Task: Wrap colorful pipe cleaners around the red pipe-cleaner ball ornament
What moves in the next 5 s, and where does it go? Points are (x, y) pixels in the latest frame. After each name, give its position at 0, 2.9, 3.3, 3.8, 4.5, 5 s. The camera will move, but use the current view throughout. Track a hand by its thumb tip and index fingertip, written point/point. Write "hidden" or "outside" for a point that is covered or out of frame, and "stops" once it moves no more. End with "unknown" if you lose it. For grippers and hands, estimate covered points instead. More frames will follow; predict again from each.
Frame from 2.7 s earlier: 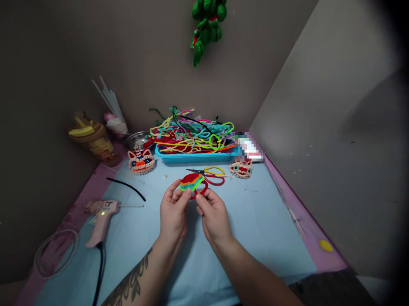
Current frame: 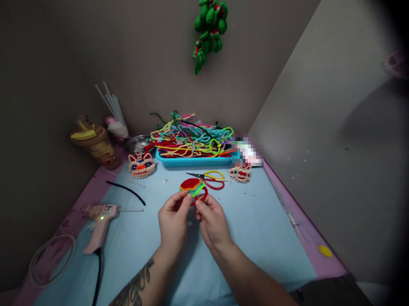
red pipe-cleaner ball ornament with colorful stripes: (194, 189) (174, 184) (187, 185) (189, 186) (187, 186) (192, 186)
left hand: (190, 196)/(188, 193) (175, 191)/(173, 187) (187, 196)/(184, 192) (188, 196)/(185, 192) (189, 196)/(185, 193) (189, 195)/(188, 189)
right hand: (196, 200)/(198, 204) (216, 191)/(213, 192) (191, 199)/(191, 200) (192, 199)/(192, 199) (193, 199)/(193, 202) (198, 195)/(199, 197)

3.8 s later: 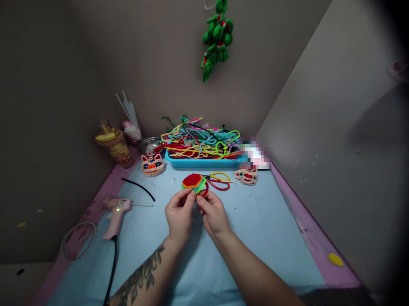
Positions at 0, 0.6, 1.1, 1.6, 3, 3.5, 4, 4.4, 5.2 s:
red pipe-cleaner ball ornament with colorful stripes: (195, 184) (193, 184) (198, 184) (216, 178) hidden (218, 179) (217, 176) (210, 182) (207, 185)
left hand: (194, 193)/(191, 190) (195, 193)/(191, 190) (195, 191)/(194, 186) (179, 189)/(175, 192) (231, 219)/(230, 209) unknown
right hand: (198, 196)/(198, 196) (198, 196)/(199, 199) (203, 192)/(204, 194) (220, 184)/(222, 185) unknown

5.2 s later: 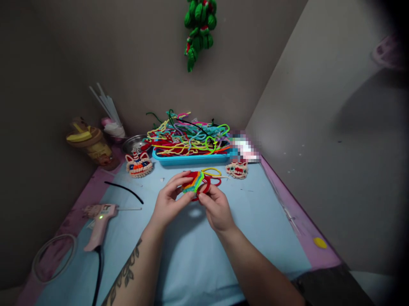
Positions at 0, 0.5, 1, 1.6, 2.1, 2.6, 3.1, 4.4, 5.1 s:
red pipe-cleaner ball ornament with colorful stripes: (196, 184) (195, 184) (195, 185) (197, 190) (194, 195) (193, 196) (190, 195) (190, 183) (195, 183)
left hand: (192, 194)/(192, 179) (192, 194)/(189, 174) (192, 196)/(184, 171) (195, 200)/(191, 175) (196, 209)/(197, 178) (195, 206)/(197, 180) (192, 203)/(197, 182) (192, 189)/(188, 171) (194, 192)/(192, 173)
right hand: (199, 194)/(201, 197) (200, 194)/(202, 197) (201, 196)/(200, 197) (201, 198)/(203, 201) (202, 204)/(204, 205) (200, 202)/(203, 204) (199, 195)/(199, 197) (199, 197)/(194, 190) (204, 196)/(200, 189)

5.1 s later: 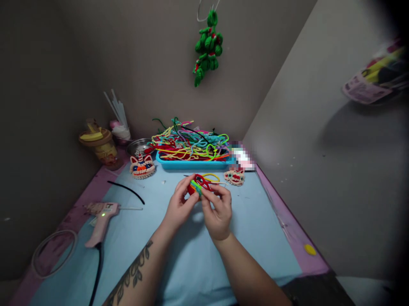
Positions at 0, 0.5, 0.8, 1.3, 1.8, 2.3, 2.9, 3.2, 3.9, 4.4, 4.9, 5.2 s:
left hand: (197, 193)/(194, 176) (195, 192)/(193, 177) (194, 192)/(192, 178) (195, 193)/(192, 177) (195, 192)/(193, 177) (195, 192)/(193, 178) (195, 192)/(194, 177) (195, 193)/(193, 178) (196, 195)/(194, 177) (201, 199)/(185, 170) (199, 199)/(187, 172) (198, 200)/(187, 174)
right hand: (205, 197)/(202, 191) (203, 199)/(199, 193) (204, 200)/(199, 193) (204, 198)/(205, 196) (204, 200)/(200, 194) (205, 199)/(204, 194) (204, 200)/(200, 193) (204, 200)/(200, 193) (205, 199)/(201, 191) (210, 191)/(207, 185) (211, 192)/(207, 186) (212, 198)/(209, 192)

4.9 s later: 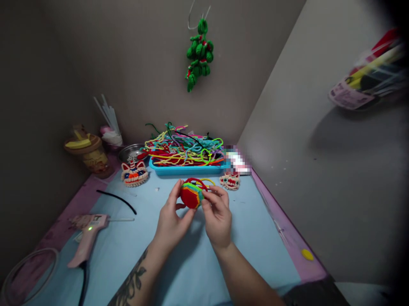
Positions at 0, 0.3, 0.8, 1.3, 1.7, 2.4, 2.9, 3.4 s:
left hand: (193, 208)/(180, 180) (192, 209)/(181, 183) (191, 212)/(180, 185) (192, 211)/(190, 187) (191, 210)/(193, 190) (191, 211)/(192, 190) (192, 211)/(190, 187) (192, 209)/(188, 187)
right hand: (206, 200)/(202, 194) (206, 206)/(203, 201) (207, 209)/(203, 204) (205, 204)/(200, 198) (203, 204)/(199, 198) stops

